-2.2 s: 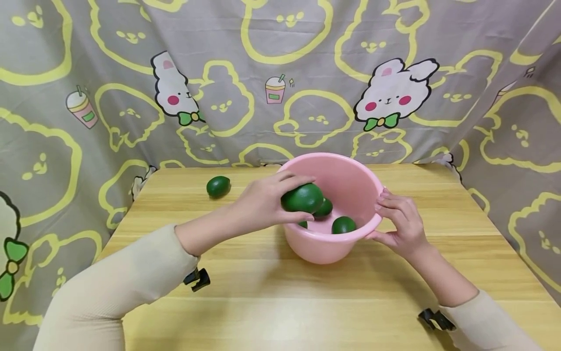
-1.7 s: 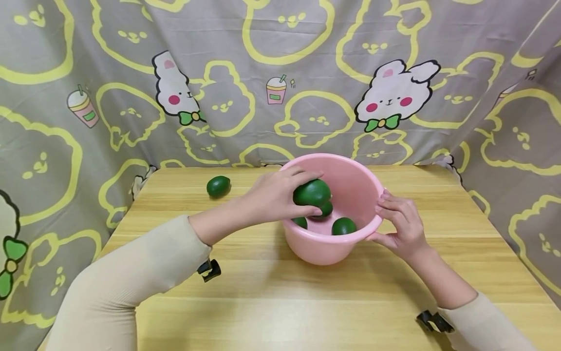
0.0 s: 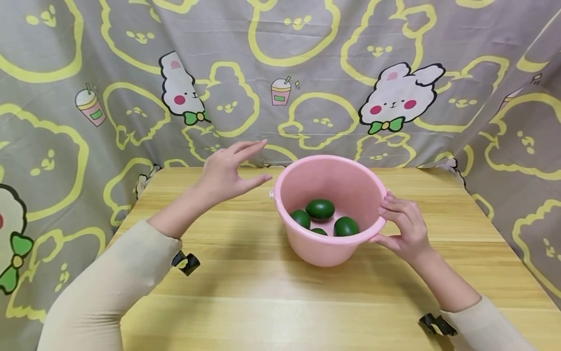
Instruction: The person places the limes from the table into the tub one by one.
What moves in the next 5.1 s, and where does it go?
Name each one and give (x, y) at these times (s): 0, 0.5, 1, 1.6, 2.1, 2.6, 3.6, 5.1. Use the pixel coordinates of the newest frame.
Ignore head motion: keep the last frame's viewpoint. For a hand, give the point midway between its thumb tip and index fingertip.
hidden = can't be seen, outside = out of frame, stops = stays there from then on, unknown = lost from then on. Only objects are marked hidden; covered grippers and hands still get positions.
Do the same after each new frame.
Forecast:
green lime: (224, 187) (224, 187) (224, 187) (224, 187) (224, 187) (224, 187) (225, 183) (233, 196)
left hand: (269, 160) (256, 153) (246, 153) (240, 153) (232, 154) (227, 153) (228, 173) (235, 196)

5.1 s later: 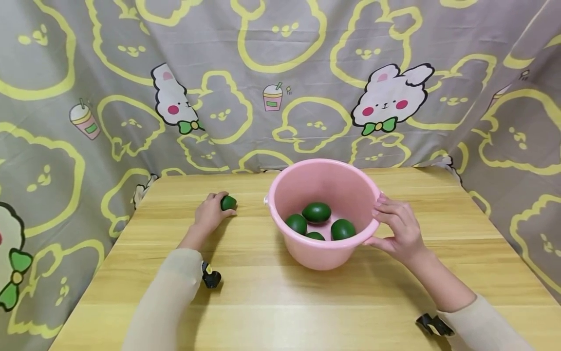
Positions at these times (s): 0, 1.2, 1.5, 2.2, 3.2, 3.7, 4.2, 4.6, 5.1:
green lime: (227, 203) (233, 205) (239, 206) (242, 203) (249, 190) (266, 183) (285, 178) (296, 182) (308, 221)
left hand: (231, 202) (239, 203) (245, 204) (248, 199) (258, 189) (278, 184) (298, 180) (310, 182) (312, 168)

